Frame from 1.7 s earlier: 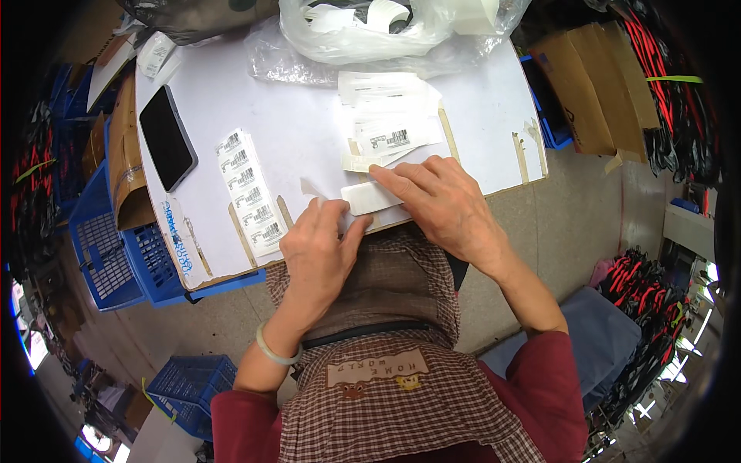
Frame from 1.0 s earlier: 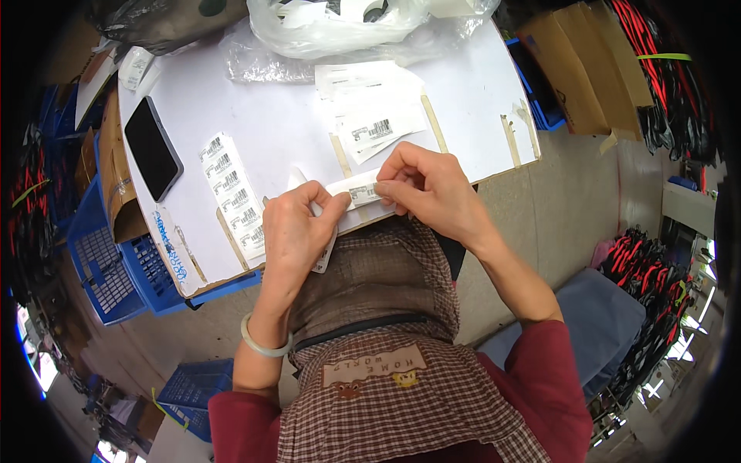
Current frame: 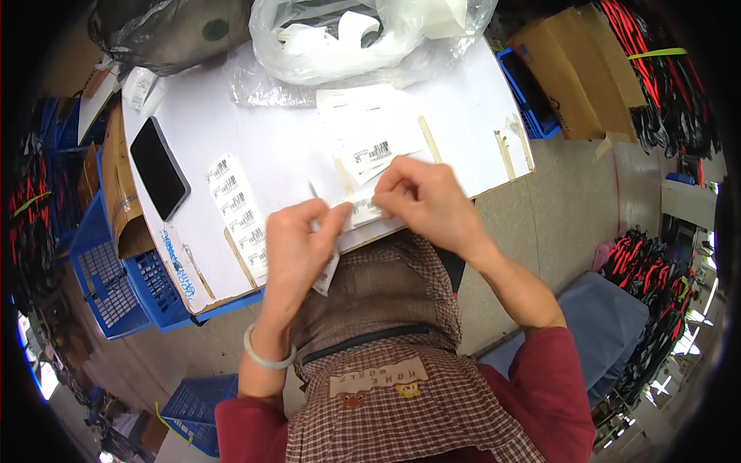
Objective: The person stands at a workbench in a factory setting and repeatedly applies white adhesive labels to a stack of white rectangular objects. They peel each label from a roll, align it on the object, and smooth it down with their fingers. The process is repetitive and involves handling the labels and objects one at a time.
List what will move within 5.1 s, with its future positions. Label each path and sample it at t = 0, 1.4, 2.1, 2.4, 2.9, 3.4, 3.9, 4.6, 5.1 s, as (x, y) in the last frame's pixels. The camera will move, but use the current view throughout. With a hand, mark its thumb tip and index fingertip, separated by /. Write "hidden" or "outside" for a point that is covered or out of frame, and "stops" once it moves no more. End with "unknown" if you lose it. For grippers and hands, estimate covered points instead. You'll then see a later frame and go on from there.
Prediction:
barcode label backing strip: (326, 269) (330, 255) (328, 259) (336, 255) (327, 258) (315, 263) (312, 256) (336, 256) (335, 254)
barcode sticker: (365, 211) (368, 212) (364, 212) (366, 210) (371, 181) (376, 152) stops
white rectangular tag: (361, 210) (361, 210) (361, 210) (361, 208) (369, 153) (376, 151) stops
barcode sticker: hidden hidden hidden hidden hidden (314, 236) (376, 205) (370, 213) (368, 211)
left hand: (343, 200)/(324, 227) (337, 222)/(332, 233) (345, 214)/(333, 233) (353, 211)/(334, 231) (353, 158)/(329, 175) (327, 238)/(329, 217) (325, 248)/(323, 246) (347, 216)/(334, 231) (348, 214)/(336, 234)
right hand: (383, 190)/(389, 189) (381, 202)/(389, 203) (383, 201)/(385, 203) (380, 196)/(381, 196) (376, 145)/(398, 128) (346, 231)/(346, 219) (398, 200)/(400, 198) (383, 203)/(390, 202) (385, 203)/(391, 204)

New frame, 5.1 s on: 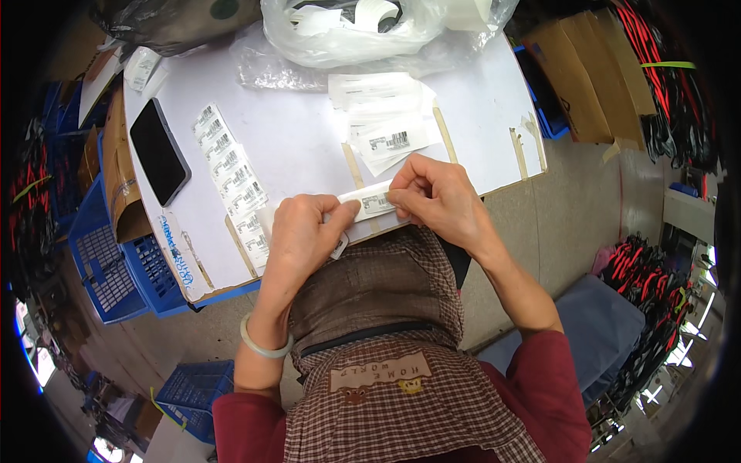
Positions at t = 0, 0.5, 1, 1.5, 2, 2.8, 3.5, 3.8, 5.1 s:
barcode label backing strip: (339, 245) (325, 204) (324, 209) (303, 260) (264, 241) (265, 242) (267, 242) (266, 241) (291, 140)
barcode sticker: (376, 203) (379, 144) (388, 142) (388, 142) (388, 142) (388, 142) (388, 142) (388, 142) hidden
white rectangular tag: (370, 201) (376, 144) (391, 139) (391, 139) (391, 139) (391, 139) (391, 139) (391, 139) hidden
barcode sticker: hidden hidden (329, 191) (404, 168) (376, 204) (352, 174) (351, 183) (380, 207) (383, 147)
white rectangular tag: hidden (373, 201) (373, 201) (373, 201) (373, 201) (373, 201) (373, 201) (373, 201) (384, 147)
left hand: (354, 205)/(341, 225) (351, 154)/(326, 181) (342, 181)/(354, 173) (323, 230)/(322, 234) (353, 208)/(339, 228) (355, 209)/(344, 229) (356, 210)/(344, 228) (354, 208)/(344, 227) (363, 157)/(345, 168)
right hand: (395, 195)/(401, 196) (394, 142)/(409, 141) (358, 199)/(359, 182) (422, 185)/(426, 174) (393, 198)/(402, 198) (398, 215)/(377, 176) (399, 207)/(375, 183) (399, 199)/(407, 195) (396, 137)/(430, 144)

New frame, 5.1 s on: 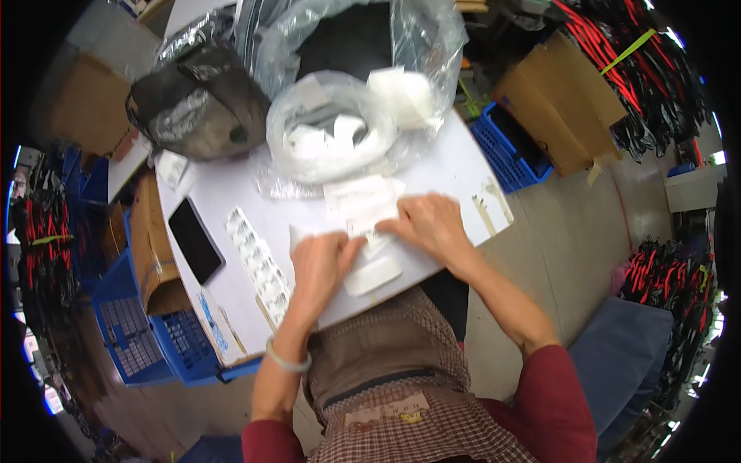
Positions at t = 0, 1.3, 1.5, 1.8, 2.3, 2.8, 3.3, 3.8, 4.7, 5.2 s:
barcode label backing strip: (258, 263) (258, 263) (258, 263) (258, 263) (258, 272) (253, 281) (343, 354) (351, 344) (362, 338) (356, 333)
barcode sticker: hidden hidden hidden hidden hidden hidden (327, 324) (351, 322) (375, 334) (385, 300)
left hand: (356, 245)/(344, 255) (271, 307)/(269, 299) (264, 316)/(264, 309) (263, 316)/(267, 312) (260, 306)/(266, 305) (233, 303)/(261, 293) (331, 310)/(331, 303) (353, 328)/(354, 321) (370, 341)/(362, 325) (365, 331)/(359, 323)
right hand: (378, 227)/(407, 226) (311, 233)/(296, 204) (283, 279)/(267, 265) (289, 284)/(276, 274) (274, 281)/(257, 265) (268, 295)/(265, 288) (342, 320)/(343, 302) (358, 313)/(362, 312) (369, 330)/(375, 337) (400, 301)/(402, 291)

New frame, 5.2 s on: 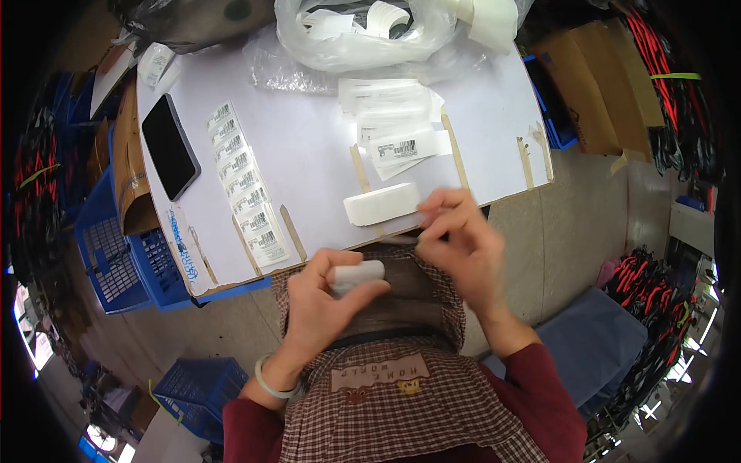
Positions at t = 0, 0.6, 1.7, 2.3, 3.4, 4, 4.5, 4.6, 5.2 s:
barcode label backing strip: (355, 275) hidden (335, 201) (332, 261) (333, 267) (329, 222) (335, 263) (335, 274) (323, 274)
barcode sticker: (402, 240) (387, 212) (386, 154) (401, 152) (401, 152) hidden hidden hidden hidden
white rectangular tag: (381, 204) (381, 204) (387, 154) (405, 150) (405, 150) hidden hidden hidden hidden
barcode sticker: hidden hidden hidden (332, 219) (380, 208) (393, 152) (403, 148) stops
white rectangular tag: hidden hidden (378, 205) (378, 205) (378, 205) (392, 152) (407, 147) stops
barcode sticker: hidden hidden hidden hidden hidden hidden (336, 231) (327, 244) (431, 97)
left hand: (365, 273)/(359, 260) (364, 216)/(349, 229) (374, 153)/(349, 171) (344, 231)/(340, 216) (359, 213)/(345, 231) (373, 157)/(347, 175) (345, 235)/(351, 212) (339, 255)/(341, 232) (332, 252)/(339, 244)
right hand: (419, 244)/(425, 232) (404, 205)/(414, 208) (401, 148)/(430, 147) (365, 223)/(365, 208) (398, 201)/(405, 201) (405, 146)/(422, 139) (357, 248)/(358, 226) (356, 253)/(357, 236) (453, 161)/(444, 100)

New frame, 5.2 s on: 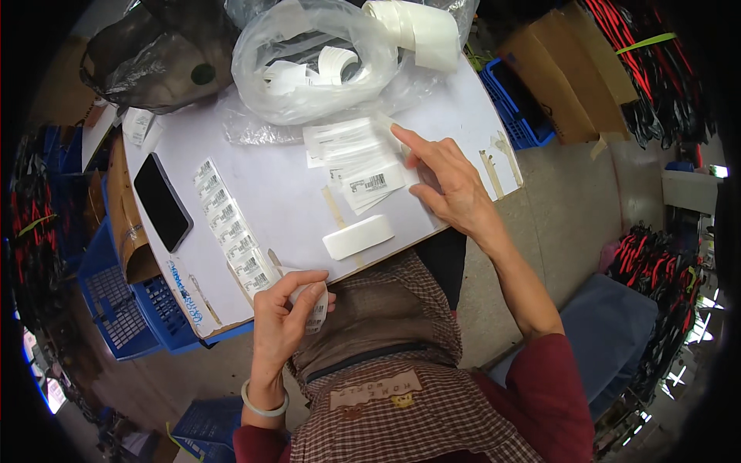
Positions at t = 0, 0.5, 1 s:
barcode sticker: (387, 130) (425, 119) (335, 201)
blank white tag: (410, 175) (432, 180) (357, 238)
right hand: (418, 185)/(398, 131) (457, 186)/(442, 126) (391, 235)/(347, 206)

